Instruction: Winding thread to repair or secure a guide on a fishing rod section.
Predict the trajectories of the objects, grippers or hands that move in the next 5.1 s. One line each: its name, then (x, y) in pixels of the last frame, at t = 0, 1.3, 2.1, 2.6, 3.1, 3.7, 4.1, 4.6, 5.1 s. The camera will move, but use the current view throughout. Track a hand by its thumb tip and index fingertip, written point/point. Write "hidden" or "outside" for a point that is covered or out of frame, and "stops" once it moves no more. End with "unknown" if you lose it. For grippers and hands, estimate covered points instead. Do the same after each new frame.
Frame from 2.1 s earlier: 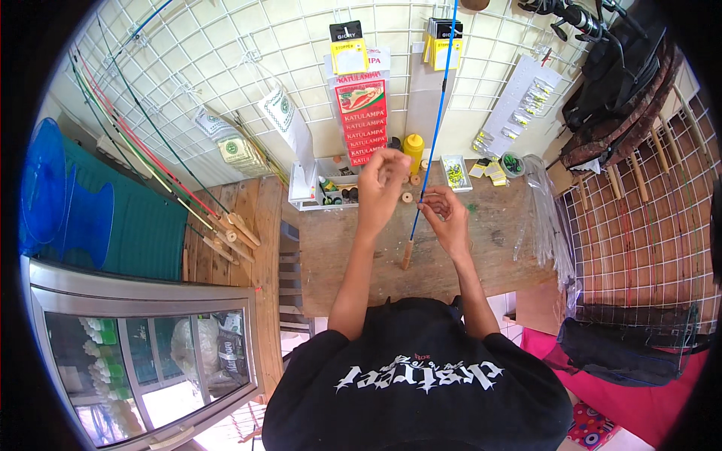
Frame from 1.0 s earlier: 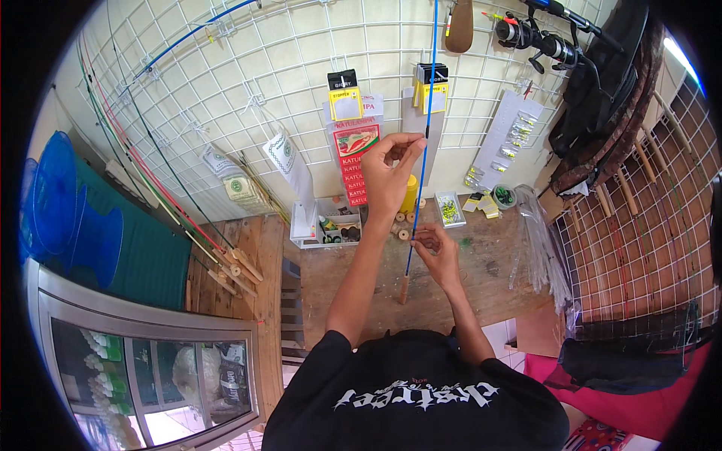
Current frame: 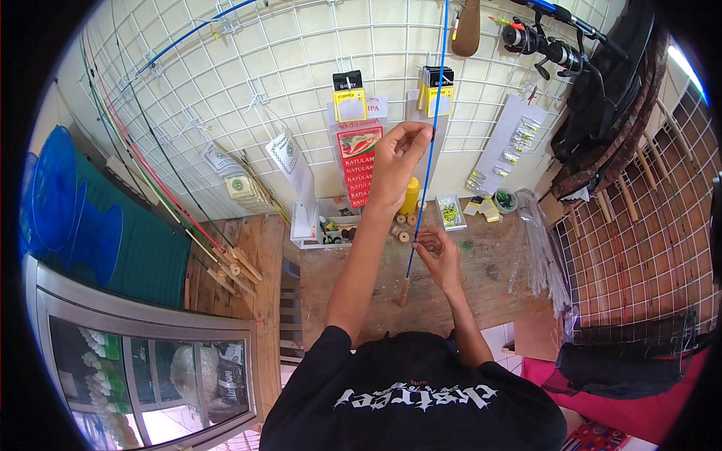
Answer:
blue fishing rod with wooden handle: (438, 108) (434, 85) (437, 99) (478, 106) (423, 151) (399, 221) (419, 232) (445, 257) (453, 264)
left hand: (430, 134)/(433, 131) outside outside unknown
right hand: (417, 245)/(420, 230) (414, 247)/(417, 232) (415, 250)/(418, 235) (420, 234)/(421, 220) (338, 257)/(338, 238) (299, 290)/(292, 269) (368, 304)/(361, 289) (503, 259)/(507, 247) (488, 260)/(490, 253)

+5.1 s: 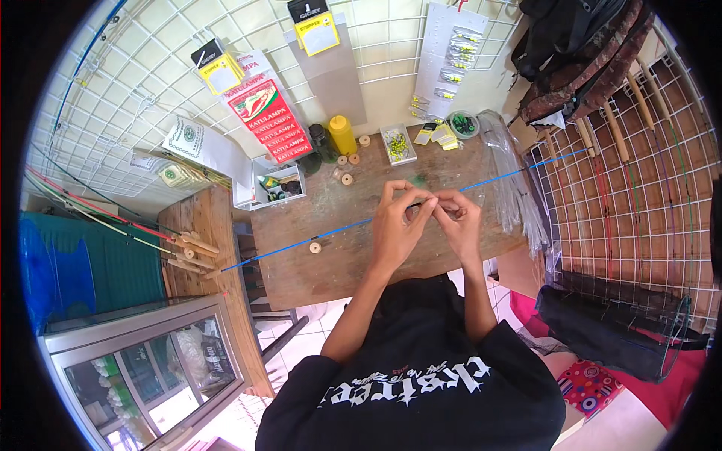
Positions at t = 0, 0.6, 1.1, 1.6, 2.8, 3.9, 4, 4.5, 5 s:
blue fishing rod with wooden handle: (384, 215) (406, 199) (419, 205) (430, 196) (434, 195) (435, 194) stops
left hand: (433, 202)/(429, 196) (419, 200)/(419, 192) (430, 207)/(426, 194) (483, 177)/(480, 172) (479, 176)/(476, 173) (479, 177)/(477, 175) stops
right hand: (430, 204)/(432, 195) (488, 178)/(487, 177) (496, 175)/(491, 175) (497, 175)/(494, 171) (498, 173)/(496, 168) (501, 173)/(499, 171) (501, 173)/(500, 172) (527, 162)/(523, 160) (554, 153)/(554, 149)

